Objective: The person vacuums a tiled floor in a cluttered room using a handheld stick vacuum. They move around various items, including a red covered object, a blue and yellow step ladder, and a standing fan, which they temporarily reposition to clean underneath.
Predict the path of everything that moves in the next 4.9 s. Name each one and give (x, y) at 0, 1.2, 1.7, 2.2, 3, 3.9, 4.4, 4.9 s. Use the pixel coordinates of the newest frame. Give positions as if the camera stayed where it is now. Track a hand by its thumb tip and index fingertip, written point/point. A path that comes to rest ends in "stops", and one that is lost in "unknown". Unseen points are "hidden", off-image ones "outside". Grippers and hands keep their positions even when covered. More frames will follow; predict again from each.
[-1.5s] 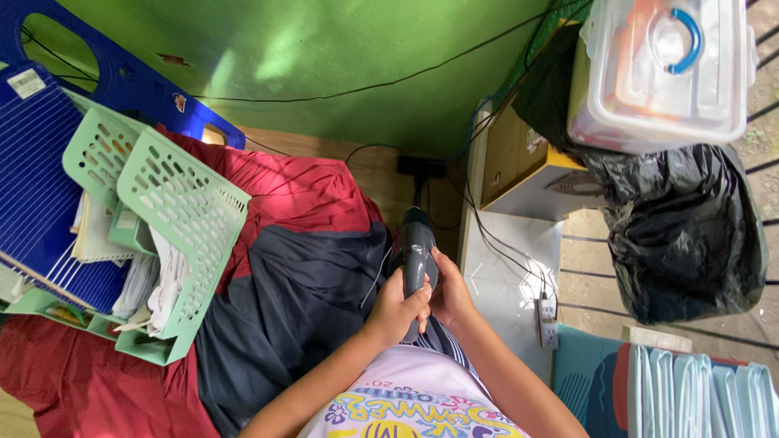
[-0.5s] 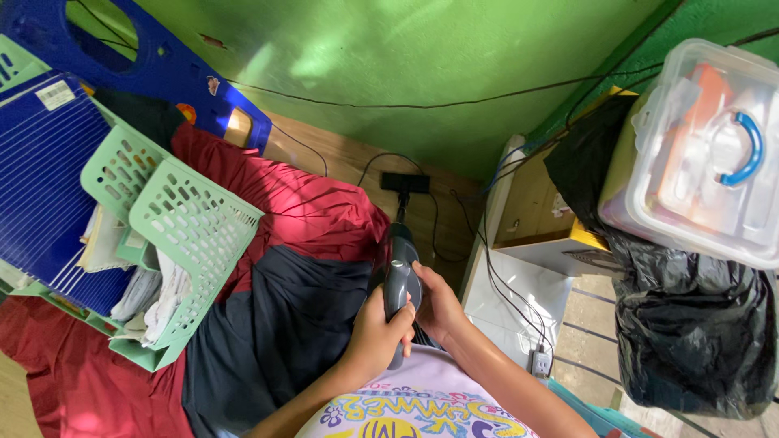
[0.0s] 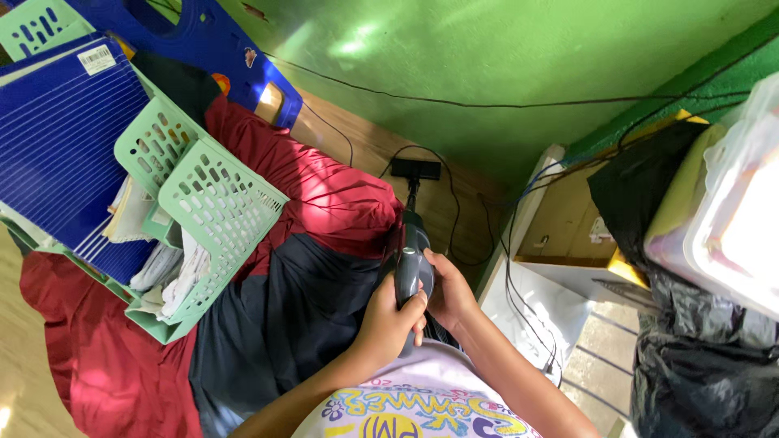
dark gray stick vacuum: (409, 238) (416, 244) (411, 227) (415, 253) (406, 336) outside outside outside
left hand: (425, 294)/(420, 288) (441, 302)/(434, 297) (436, 298)/(432, 287) (443, 327)/(450, 303) (404, 432)/(422, 398) outside outside outside
right hand: (431, 250)/(416, 262) (441, 256)/(423, 267) (441, 251)/(426, 259) (449, 274)/(430, 285) (433, 358)/(415, 359) outside outside outside

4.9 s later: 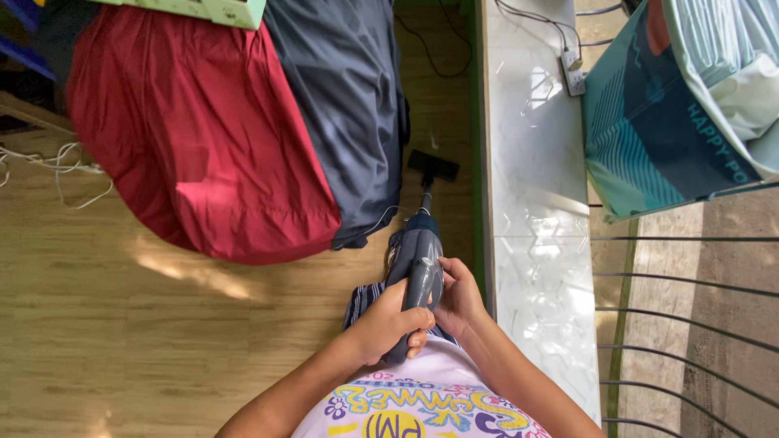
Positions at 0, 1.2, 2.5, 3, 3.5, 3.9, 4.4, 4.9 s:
dark gray stick vacuum: (419, 243) (468, 242) (352, 415) (370, 427) outside outside outside outside
left hand: (428, 316)/(433, 298) (503, 314)/(503, 291) outside outside outside outside outside outside
right hand: (442, 258)/(423, 264) (490, 251)/(479, 264) (378, 415)/(357, 415) (395, 426)/(376, 430) outside outside outside outside

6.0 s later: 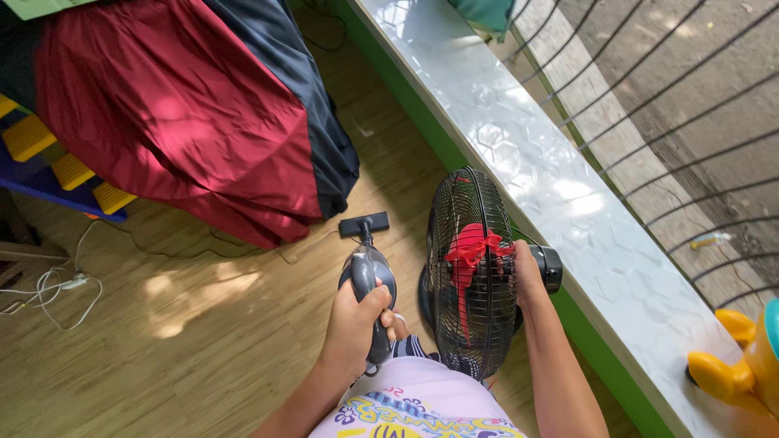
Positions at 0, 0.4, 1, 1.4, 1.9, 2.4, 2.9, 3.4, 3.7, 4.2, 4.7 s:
dark gray stick vacuum: (366, 265) (352, 207) (350, 140) (363, 96) (397, 68) (384, 78) (375, 153) (396, 254) (442, 315) (511, 434) outside
black standing fan with red blades: (475, 275) (454, 204) (409, 147) (407, 109) (404, 94) (401, 93) (380, 100) (382, 112) stops
left hand: (387, 292)/(380, 289) (367, 228)/(364, 228) (373, 150)/(373, 159) (384, 107)/(382, 115) (423, 75)/(420, 86) (414, 74)/(410, 85) (426, 146)/(420, 155) (470, 274)/(457, 272) (534, 382)/(511, 370) outside outside
right hand: (514, 242)/(504, 255) (493, 165)/(484, 183) (431, 94)/(424, 111) (425, 49)/(416, 70) (419, 32)/(413, 54) (423, 35)/(416, 55) (400, 50)/(397, 64) (416, 224)/(413, 234) (451, 282)/(448, 298) (515, 386)/(497, 409) (478, 406)/(456, 408)

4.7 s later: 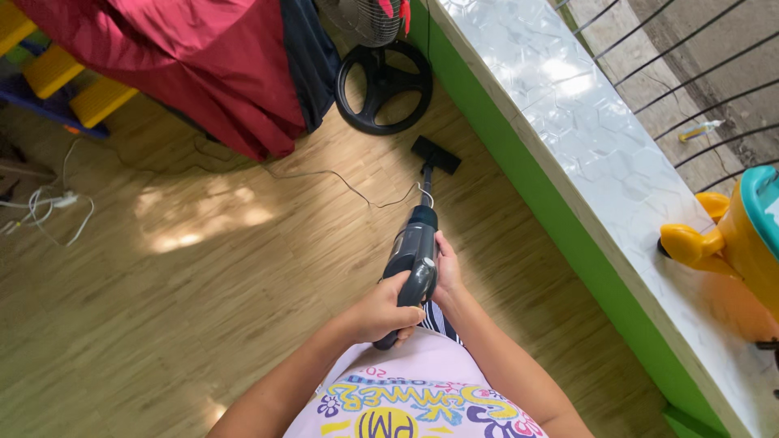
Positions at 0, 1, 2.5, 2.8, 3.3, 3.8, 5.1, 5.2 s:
dark gray stick vacuum: (416, 241) (421, 171) (487, 254) (500, 266) (483, 282) (390, 280) (328, 337) (324, 355)
left hand: (424, 316)/(424, 297) (392, 215)/(403, 204) (469, 317)/(474, 302) (487, 337)/(493, 320) (465, 350)/(471, 336) (336, 348)/(348, 334) (273, 430)/(287, 407) outside/(278, 431)
right hand: (439, 231)/(418, 234) (447, 186)/(425, 176) (501, 265)/(481, 253) (512, 276)/(493, 267) (499, 290)/(482, 280) (411, 295)/(395, 275) (362, 333)/(339, 325) (360, 352)/(333, 343)

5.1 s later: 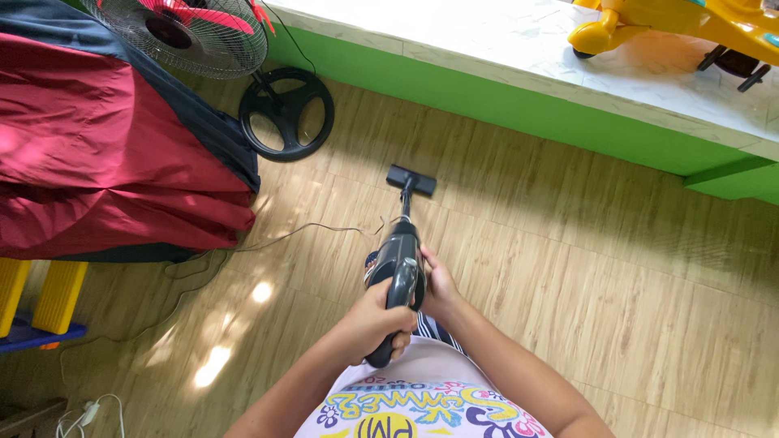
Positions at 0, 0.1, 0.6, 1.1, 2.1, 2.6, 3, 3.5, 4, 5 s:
dark gray stick vacuum: (399, 251) (407, 264) (450, 228) (462, 188) (579, 255) (584, 290) (540, 330) (522, 312) (591, 266) (667, 145)
left hand: (415, 318)/(411, 301) (421, 337)/(419, 318) (455, 288)/(455, 274) (464, 238)/(461, 229) (635, 326)/(621, 307) (642, 367)/(627, 354) (606, 414)/(588, 399) (572, 402)/(559, 382) (644, 343)/(631, 325) (754, 176)/(736, 171)
right hand: (422, 246)/(400, 254) (433, 260)/(407, 270) (470, 232)/(443, 232) (479, 197)/(458, 195) (578, 253)/(551, 261) (584, 281)/(560, 288) (540, 311)/(519, 324) (526, 295)/(506, 302) (588, 259)/(567, 260) (649, 150)/(634, 159)

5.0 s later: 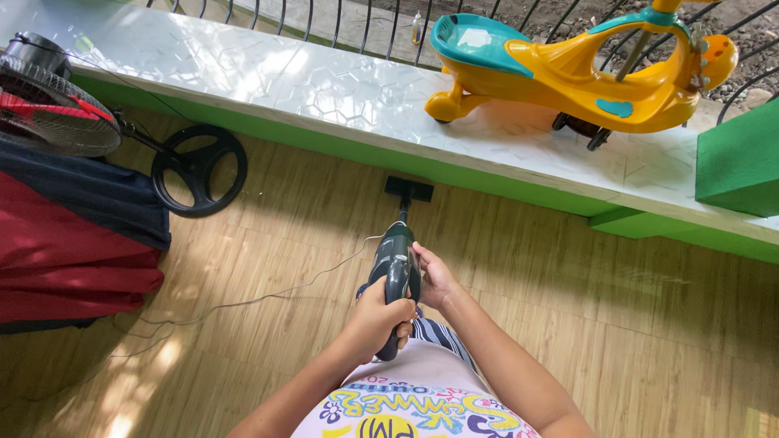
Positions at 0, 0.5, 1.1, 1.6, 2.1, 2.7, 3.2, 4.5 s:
dark gray stick vacuum: (394, 252) (365, 224) (374, 226) (353, 216) (472, 252) (554, 272) (545, 304) (543, 316)
left hand: (411, 306)/(406, 296) (369, 272)/(367, 263) (358, 274)/(360, 262) (343, 255)/(338, 249) (514, 319)/(509, 305) (604, 340)/(590, 325) (585, 380)/(567, 369) (572, 393)/(559, 379)
right hand: (417, 243)/(405, 252) (392, 221)/(379, 231) (404, 232)/(387, 240) (382, 215)/(369, 226) (486, 253)/(471, 261) (566, 279)/(553, 261) (529, 337)/(535, 319) (527, 346)/(535, 328)

